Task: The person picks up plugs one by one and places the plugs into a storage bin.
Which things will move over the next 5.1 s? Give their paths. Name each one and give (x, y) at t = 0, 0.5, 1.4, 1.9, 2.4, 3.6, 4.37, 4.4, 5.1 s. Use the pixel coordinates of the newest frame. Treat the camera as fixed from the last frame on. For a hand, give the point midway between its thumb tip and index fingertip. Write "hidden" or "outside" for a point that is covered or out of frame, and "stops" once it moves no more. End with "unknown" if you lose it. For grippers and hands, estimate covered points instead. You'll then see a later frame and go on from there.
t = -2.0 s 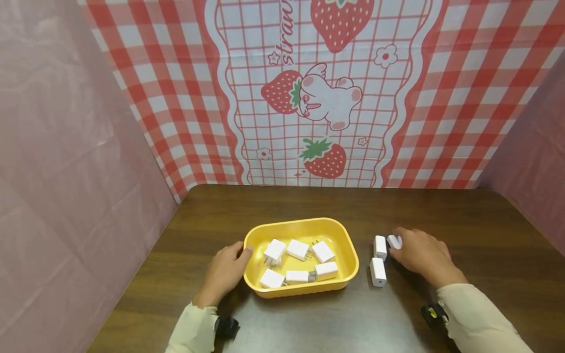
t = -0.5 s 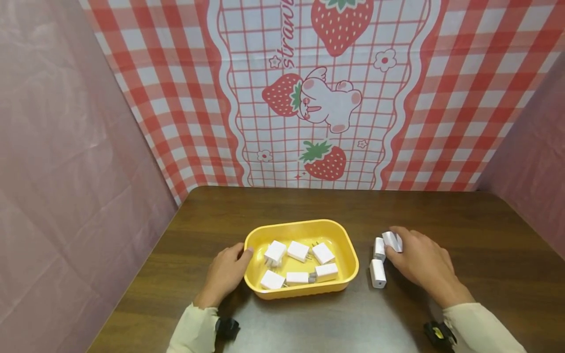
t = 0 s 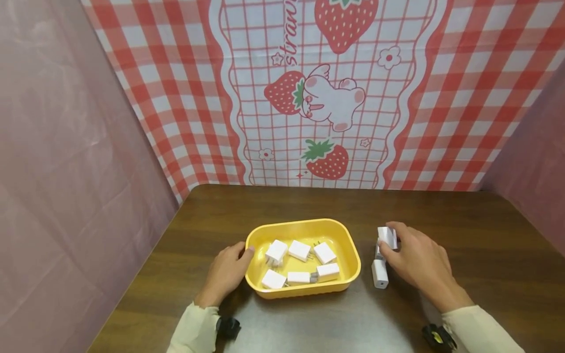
white plug adapter: (387, 237) (374, 230) (343, 235) (329, 241) (304, 249) (290, 268) stops
right hand: (387, 233) (377, 229) (347, 236) (332, 241) (307, 248) (343, 237) (388, 239) (388, 239) (377, 246)

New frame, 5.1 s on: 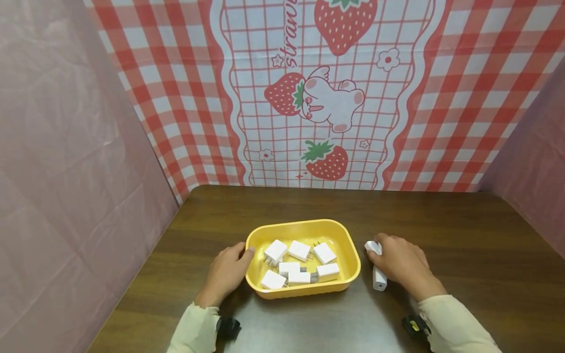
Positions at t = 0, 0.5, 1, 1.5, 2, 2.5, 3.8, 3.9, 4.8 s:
white plug adapter: (374, 248) (376, 247) (378, 245) (371, 236) (360, 229) (344, 229) (315, 231) (314, 231) (307, 235)
right hand: (376, 246) (377, 244) (379, 241) (375, 232) (364, 228) (349, 229) (317, 232) stops

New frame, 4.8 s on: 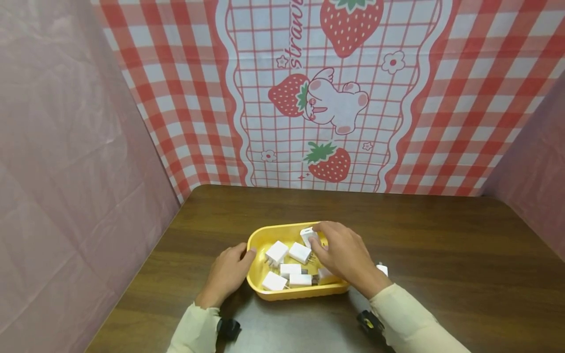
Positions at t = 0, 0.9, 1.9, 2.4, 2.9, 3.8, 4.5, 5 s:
white plug adapter: (382, 271) hidden (386, 278) (388, 279) (388, 280) (391, 280) (380, 256) (366, 246)
right hand: (316, 234) (356, 245) (382, 270) (385, 274) (387, 277) (388, 272) (384, 245) (370, 234)

